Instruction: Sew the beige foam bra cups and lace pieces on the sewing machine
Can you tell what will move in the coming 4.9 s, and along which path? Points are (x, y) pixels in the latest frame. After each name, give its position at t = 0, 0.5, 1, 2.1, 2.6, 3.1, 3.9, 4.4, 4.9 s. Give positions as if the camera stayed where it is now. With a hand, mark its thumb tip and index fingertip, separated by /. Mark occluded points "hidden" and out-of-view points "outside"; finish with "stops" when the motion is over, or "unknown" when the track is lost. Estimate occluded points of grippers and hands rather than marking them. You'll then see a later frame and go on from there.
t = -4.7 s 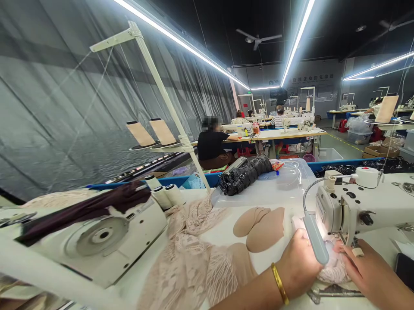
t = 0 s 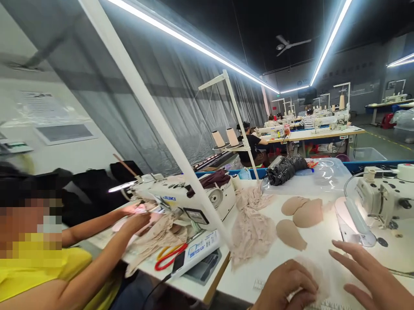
beige lace piece: (318, 277) (324, 283) (339, 283) (338, 279) (336, 264) (338, 267) (359, 283) (337, 236) (347, 242)
left hand: (314, 302)/(315, 301) (312, 255)/(309, 257) (329, 266)/(320, 251) (292, 230)/(293, 236) (307, 225)/(306, 219) (312, 219)/(309, 215) (356, 296)/(351, 258) (341, 269)/(335, 262) (351, 252)/(347, 256)
right hand: (346, 283)/(331, 261) (340, 292)/(330, 248) (350, 255)/(350, 268) (353, 243)/(352, 258) (350, 244)/(348, 259) (349, 244)/(348, 258) (360, 275)/(349, 266) (357, 254)/(354, 264) (375, 254)/(358, 253)

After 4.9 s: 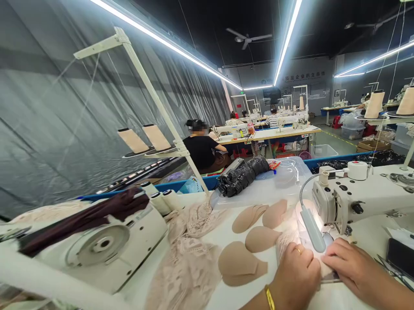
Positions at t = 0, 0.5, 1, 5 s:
beige lace piece: (310, 257) (311, 259) (316, 256) outside
left hand: (315, 267)/(312, 275) (322, 273)/(316, 269) (322, 270)/(314, 262) outside/(311, 298)

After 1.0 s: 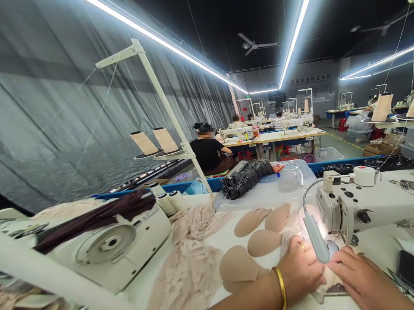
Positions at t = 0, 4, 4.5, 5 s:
beige lace piece: (320, 265) outside outside (337, 307)
left hand: (326, 281)/(318, 272) outside outside/(320, 292) outside

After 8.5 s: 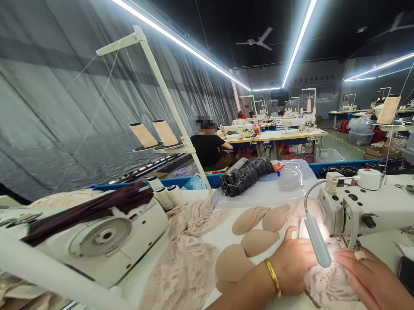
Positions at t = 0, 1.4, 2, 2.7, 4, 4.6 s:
left hand: (313, 275)/(317, 268) (310, 279)/(320, 272) (313, 270)/(313, 270) (312, 272)/(312, 270) (333, 301)/(321, 291) (324, 272)/(321, 265)
right hand: (349, 273)/(333, 259) (341, 266)/(330, 258) (344, 265)/(332, 255) (349, 260)/(338, 250) unknown

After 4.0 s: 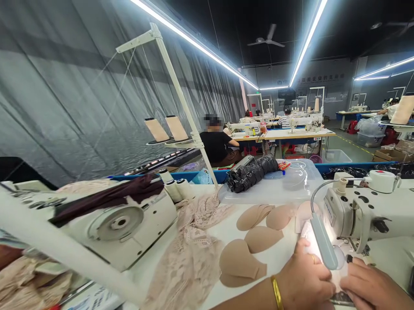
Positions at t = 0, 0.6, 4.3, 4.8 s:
beige lace piece: (336, 274) (332, 278) outside hidden
left hand: (336, 305)/(324, 293) (327, 274)/(325, 267) outside unknown

